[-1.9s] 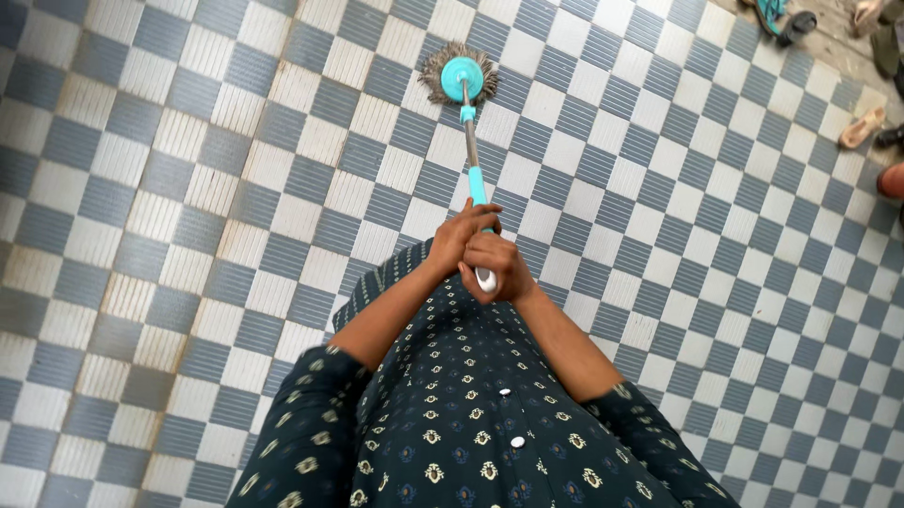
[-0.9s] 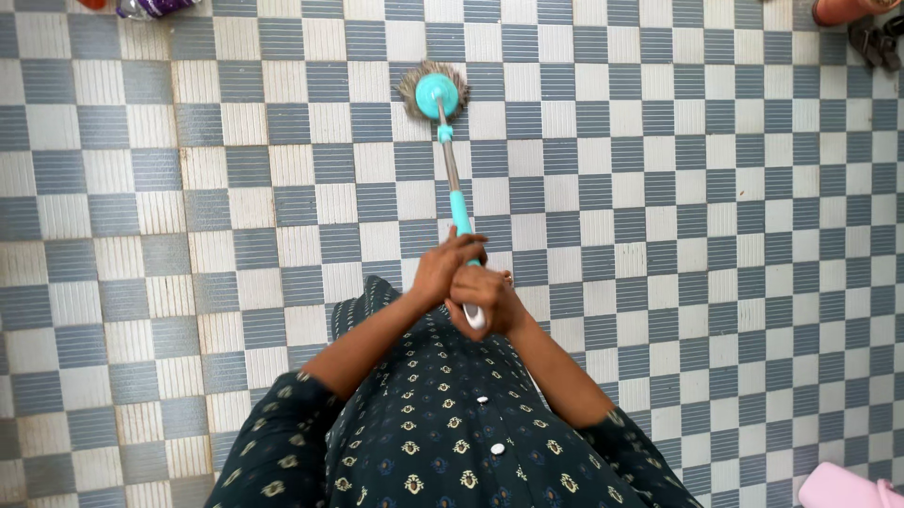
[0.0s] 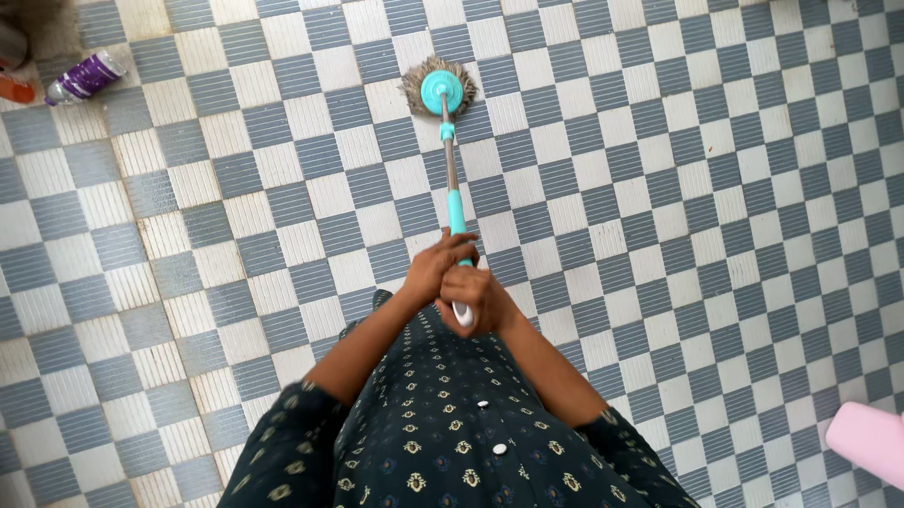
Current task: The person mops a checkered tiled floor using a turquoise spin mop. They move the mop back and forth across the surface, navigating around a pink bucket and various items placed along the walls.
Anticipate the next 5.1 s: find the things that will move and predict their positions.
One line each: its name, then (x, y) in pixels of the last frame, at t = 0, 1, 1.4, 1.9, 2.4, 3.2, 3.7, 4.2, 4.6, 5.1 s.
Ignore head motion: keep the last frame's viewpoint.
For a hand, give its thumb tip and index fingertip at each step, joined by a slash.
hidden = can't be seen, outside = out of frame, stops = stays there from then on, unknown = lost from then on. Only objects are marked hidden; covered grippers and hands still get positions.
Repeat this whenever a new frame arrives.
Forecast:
turquoise spin mop: (453, 179) (531, 154) (571, 166) (600, 135) (638, 133) (703, 90) (726, 72) (753, 98) (798, 94) (854, 115)
left hand: (472, 265)/(473, 256) (522, 244)/(529, 242) (558, 254)/(566, 248) (572, 218)/(578, 215) (592, 209)/(599, 208) (643, 164)/(652, 166) (657, 140)/(667, 141) (666, 160)/(677, 165) (709, 141)/(721, 142) (772, 165)/(776, 171)
right hand: (441, 305)/(448, 303) (505, 272)/(512, 273) (548, 274)/(560, 275) (560, 234)/(568, 236) (593, 207)/(602, 215) (650, 134)/(663, 142) (657, 110)/(662, 114) (717, 108)/(724, 115) (731, 106)/(734, 112) (825, 125)/(831, 131)

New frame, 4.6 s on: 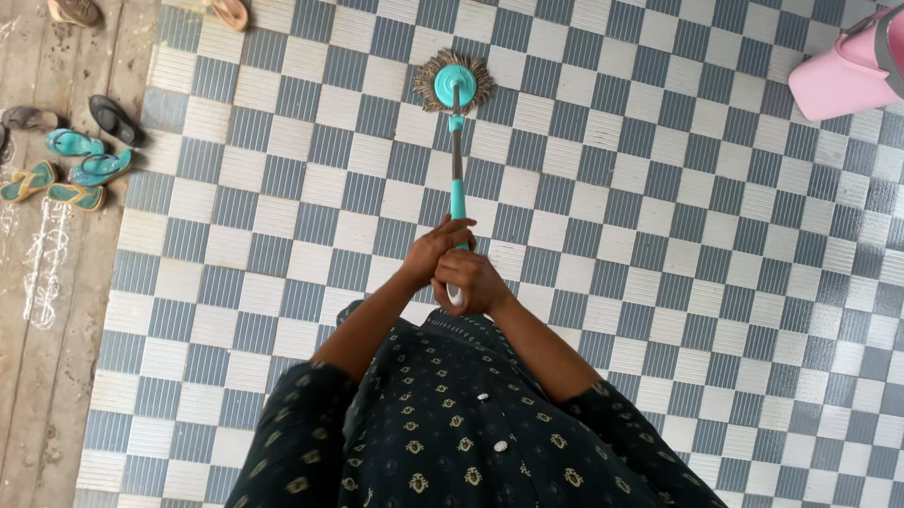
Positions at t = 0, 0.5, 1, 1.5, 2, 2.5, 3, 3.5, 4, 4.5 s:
turquoise spin mop: (458, 169) (508, 140) (523, 126) (550, 93) (568, 102) (577, 9) (618, 0) outside (661, 1) outside
left hand: (461, 252)/(467, 243) (515, 216)/(523, 215) (521, 218)/(530, 212) (540, 174)/(549, 168) (563, 189)/(571, 185) (558, 103)/(566, 93) (585, 103)/(605, 91) (593, 85)/(599, 82) (620, 93)/(631, 95) (672, 64)/(676, 65)
right hand: (436, 285)/(443, 286) (503, 242)/(512, 245) (505, 243)/(521, 244) (523, 190)/(533, 192) (547, 211)/(562, 210) (545, 98)/(551, 99) (587, 52)/(598, 52) (577, 58)/(585, 60) (624, 49)/(631, 54) (668, 26)/(673, 29)

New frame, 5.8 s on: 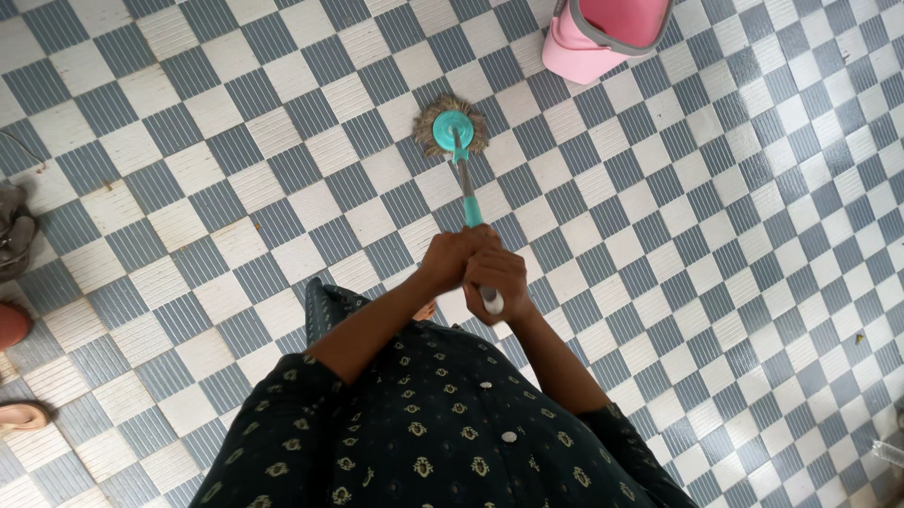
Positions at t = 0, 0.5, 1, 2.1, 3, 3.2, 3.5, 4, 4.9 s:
turquoise spin mop: (468, 190) (469, 159) (466, 86) outside outside outside outside outside outside
left hand: (490, 254)/(494, 245) (490, 238)/(489, 235) (482, 167)/(482, 155) (458, 54)/(461, 47) (448, 21)/(448, 9) (472, 8)/outside outside outside (395, 0)/outside
right hand: (468, 284)/(474, 287) (460, 282)/(476, 281) (456, 182)/(468, 185) (434, 51)/(444, 55) outside outside outside outside outside

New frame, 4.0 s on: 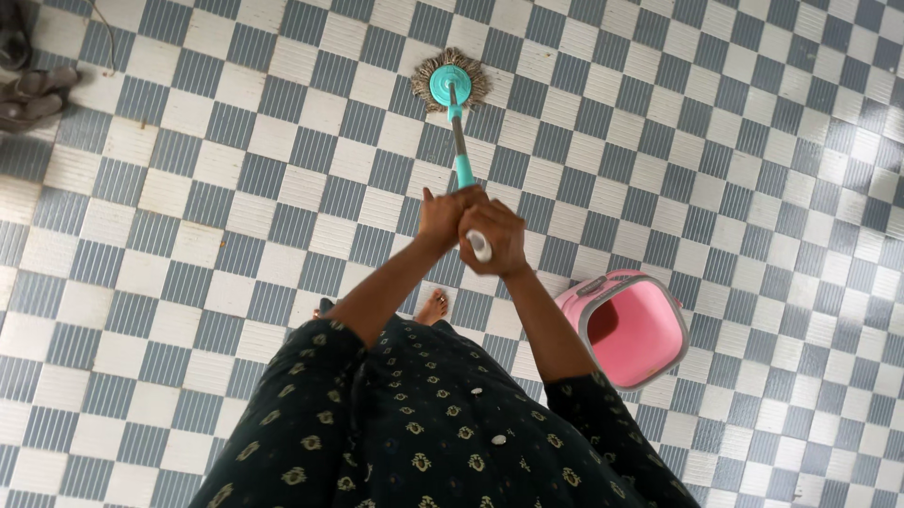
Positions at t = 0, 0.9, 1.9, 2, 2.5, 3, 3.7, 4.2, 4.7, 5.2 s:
turquoise spin mop: (460, 148) (402, 154) (356, 196) (344, 226) (303, 177) (284, 245) (234, 217) (209, 188) (189, 279) (146, 219)
left hand: (479, 214)/(479, 201) (429, 222)/(434, 203) (399, 274)/(415, 251) (406, 288)/(409, 263) (368, 237)/(369, 226) (374, 299)/(372, 287) (342, 251)/(347, 245) (303, 230)/(309, 223) (312, 304)/(315, 285) (258, 237)/(261, 229)
right hand: (461, 234)/(467, 236) (417, 258)/(420, 255) (376, 335)/(389, 321) (384, 355)/(398, 341) (335, 289)/(338, 284) (336, 363)/(342, 356) (301, 322)/(305, 314) (265, 282)/(265, 280) (274, 370)/(270, 363) (221, 294)/(218, 295)

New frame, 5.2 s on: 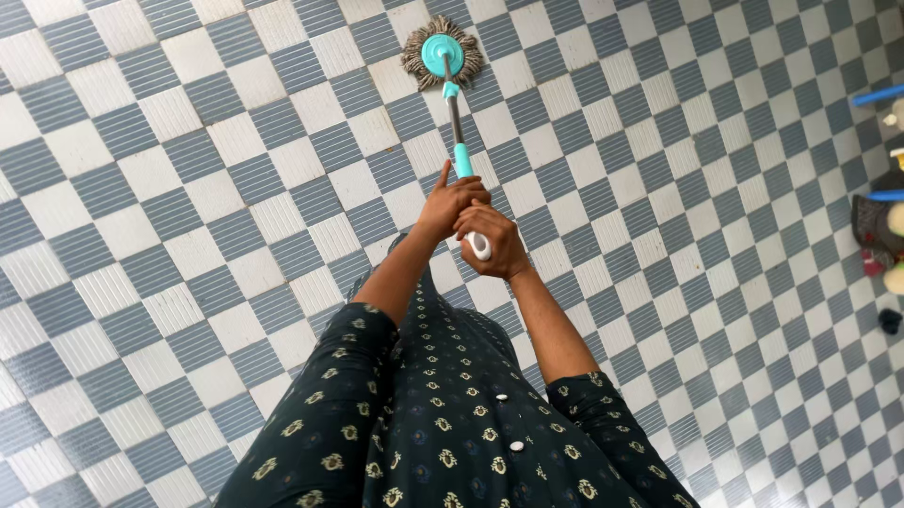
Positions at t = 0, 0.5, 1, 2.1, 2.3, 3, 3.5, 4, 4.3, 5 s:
turquoise spin mop: (458, 135) (430, 219) (416, 128) (365, 140) (364, 189) (337, 140) (422, 89) (499, 94) (550, 73) (601, 99)
left hand: (478, 208)/(486, 207) (480, 298)/(492, 288) (467, 185)/(474, 184) (448, 192)/(454, 177) (458, 245)/(462, 229) (404, 211)/(409, 205) (459, 165)/(466, 156) (509, 183)/(515, 179) (552, 155)/(563, 148) (576, 183)/(584, 180)
right hand: (465, 240)/(462, 239) (473, 353)/(482, 350) (452, 223)/(453, 224) (437, 243)/(439, 238) (452, 293)/(451, 286) (390, 259)/(388, 252) (438, 186)/(441, 184) (494, 208)/(502, 201) (547, 165)/(553, 163) (568, 187)/(586, 181)

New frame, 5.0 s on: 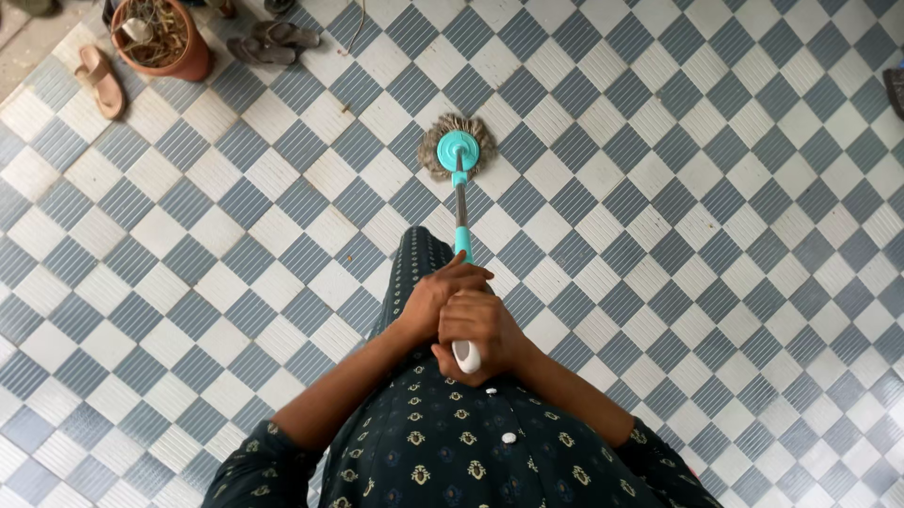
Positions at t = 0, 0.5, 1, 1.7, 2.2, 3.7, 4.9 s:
turquoise spin mop: (462, 220) (485, 131) (521, 201) (549, 175) (599, 125) (655, 164) (735, 249)
left hand: (478, 295)/(485, 288) (486, 208)/(494, 196) (505, 279)/(511, 276) (517, 251)/(526, 252) (557, 197)/(563, 193) (578, 216)/(581, 224) (651, 249)/(648, 253)
right hand: (443, 346)/(455, 340) (464, 228)/(471, 227) (478, 318)/(488, 317) (495, 281)/(502, 278) (544, 192)/(550, 195) (576, 168)/(585, 173) (671, 211)/(674, 219)

